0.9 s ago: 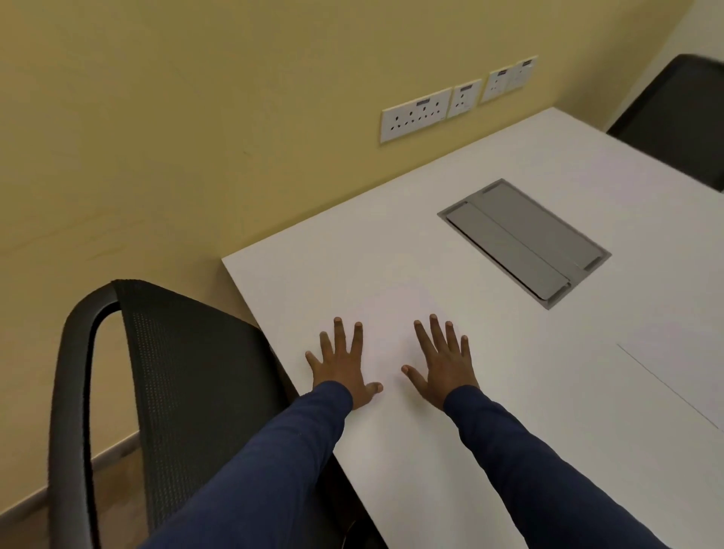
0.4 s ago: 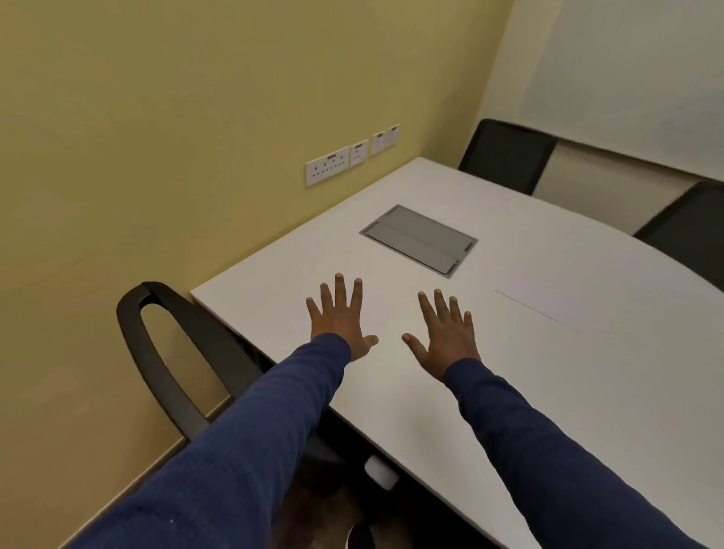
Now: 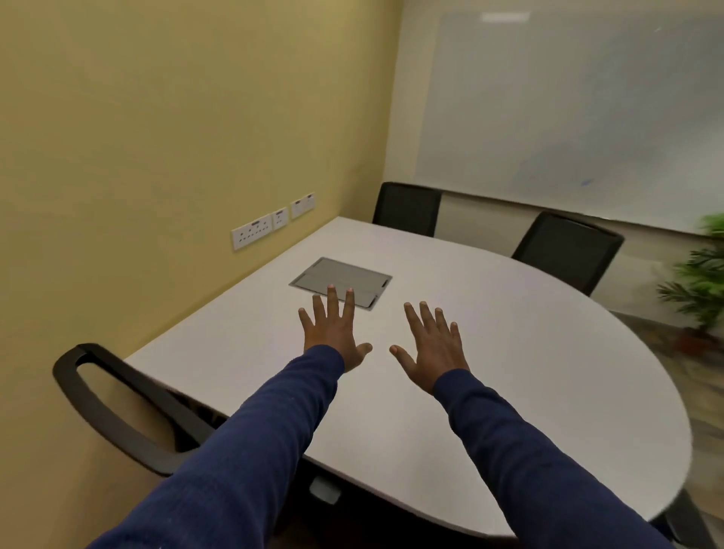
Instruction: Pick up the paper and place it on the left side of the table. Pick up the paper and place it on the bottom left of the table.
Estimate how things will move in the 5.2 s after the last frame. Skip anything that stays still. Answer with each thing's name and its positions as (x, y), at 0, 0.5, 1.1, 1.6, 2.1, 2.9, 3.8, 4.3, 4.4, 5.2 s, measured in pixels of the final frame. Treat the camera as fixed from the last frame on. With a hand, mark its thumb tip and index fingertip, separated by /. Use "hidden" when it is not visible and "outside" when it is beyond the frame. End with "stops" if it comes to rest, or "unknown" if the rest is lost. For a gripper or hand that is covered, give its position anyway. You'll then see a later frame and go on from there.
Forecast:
white sheet of paper: (443, 310) (443, 310) (443, 310) (443, 310) (443, 310) (443, 310) (443, 310) (443, 310) (449, 314) (469, 300)
left hand: (371, 341)/(347, 286) (648, 426)/(604, 349) outside outside outside (607, 303)/(579, 292) (517, 314)/(499, 319) (485, 316)/(474, 327) (484, 312)/(473, 324) (484, 305)/(487, 306)
right hand: (394, 344)/(410, 302) (682, 434)/(704, 374) outside outside outside (633, 289)/(619, 266) (513, 296)/(495, 284) (488, 316)/(472, 305) (488, 316)/(471, 305) (498, 309)/(478, 295)

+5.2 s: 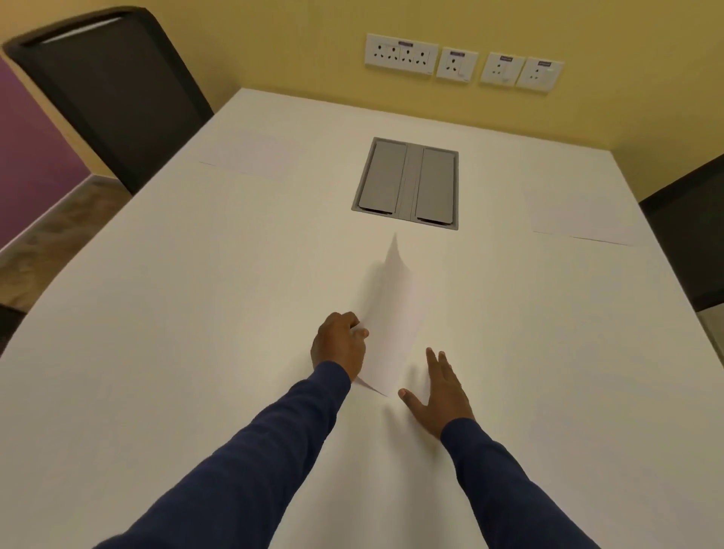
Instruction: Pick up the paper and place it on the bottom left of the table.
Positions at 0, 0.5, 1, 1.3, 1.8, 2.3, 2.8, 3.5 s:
white sheet of paper: (391, 317) (322, 388) outside (125, 521) (109, 401) (109, 391) (82, 373) (82, 373)
left hand: (358, 328)/(357, 335) (282, 369)/(298, 372) outside outside (11, 395)/(4, 409) (54, 396)/(34, 375) (102, 427)/(77, 379) (100, 411)/(73, 365)
right hand: (400, 387)/(432, 347) (414, 402)/(477, 352) (353, 459)/(373, 413) (262, 473)/(277, 443) (227, 368)/(237, 372) (209, 366)/(207, 368) (165, 381)/(199, 340) (151, 398)/(181, 346)

